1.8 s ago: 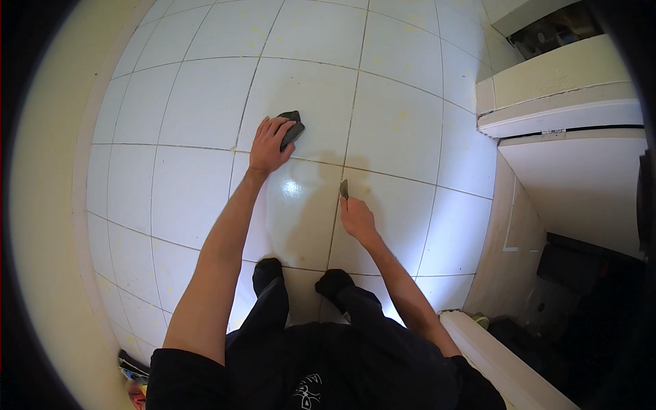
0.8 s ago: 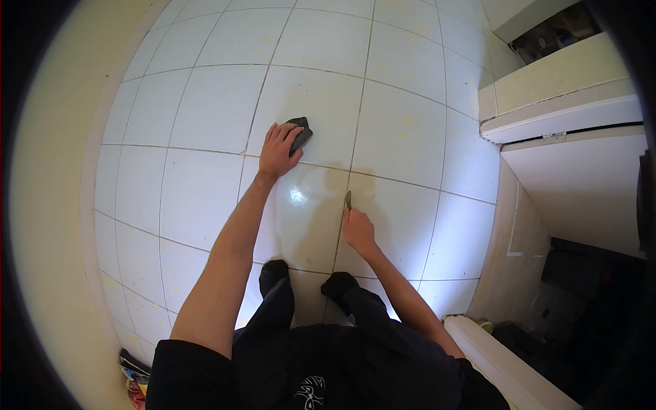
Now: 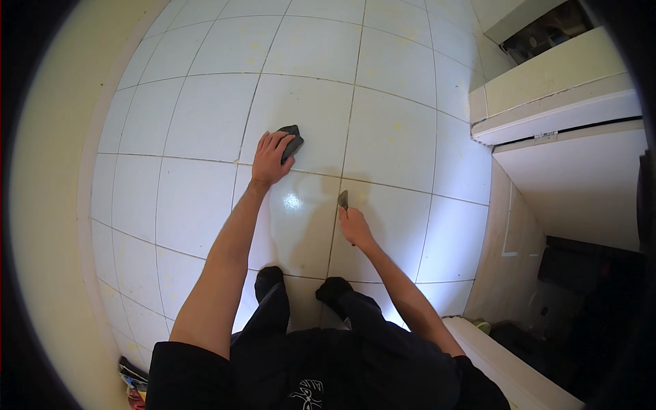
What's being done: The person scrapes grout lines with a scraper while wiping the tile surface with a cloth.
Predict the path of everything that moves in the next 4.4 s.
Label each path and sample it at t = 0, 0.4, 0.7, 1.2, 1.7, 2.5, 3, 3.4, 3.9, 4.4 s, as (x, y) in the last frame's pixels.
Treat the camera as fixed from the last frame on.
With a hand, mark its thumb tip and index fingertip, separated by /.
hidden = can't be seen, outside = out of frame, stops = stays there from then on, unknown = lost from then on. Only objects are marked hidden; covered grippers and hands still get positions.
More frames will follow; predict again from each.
dark gray cloth: (289, 141) (286, 141) (323, 190) (357, 233) (319, 147) (306, 161) stops
metal scraper: (344, 203) (342, 201) (384, 215) (416, 214) (378, 202) (366, 180) (360, 182) (359, 180) stops
left hand: (290, 157)/(292, 136) (287, 157)/(289, 136) (322, 200)/(333, 194) (350, 241)/(365, 240) (319, 158)/(322, 139) (306, 174)/(314, 157) stops
right hand: (340, 204)/(343, 219) (338, 207)/(343, 218) (374, 219)/(370, 232) (413, 214)/(405, 225) (376, 211)/(380, 210) (369, 193)/(371, 178) (362, 193)/(365, 180) (362, 190)/(365, 178) (363, 191)/(364, 175) (365, 193)/(365, 180)

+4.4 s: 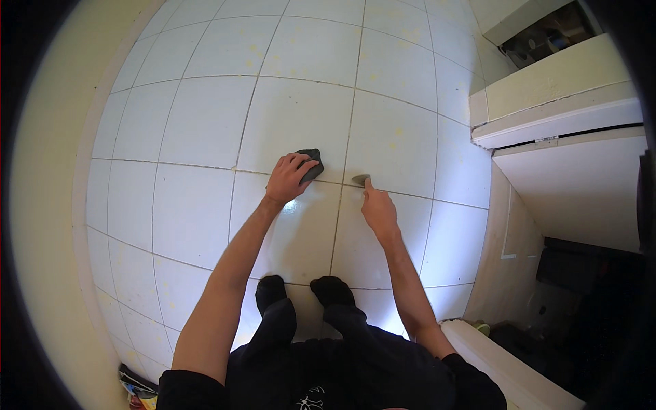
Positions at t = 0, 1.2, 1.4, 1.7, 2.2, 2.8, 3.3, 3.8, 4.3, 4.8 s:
metal scraper: (363, 182) (371, 223) (369, 222) (369, 211) (373, 208) (373, 207) (371, 200) (366, 202) stops
right hand: (367, 200)/(367, 186) (372, 228)/(378, 220) (370, 227)/(377, 222) (369, 221)/(375, 222) (374, 220)/(380, 223) (374, 214)/(379, 216) (372, 211)/(378, 214) (368, 214)/(373, 219) (369, 210)/(374, 213) (365, 206)/(370, 211)

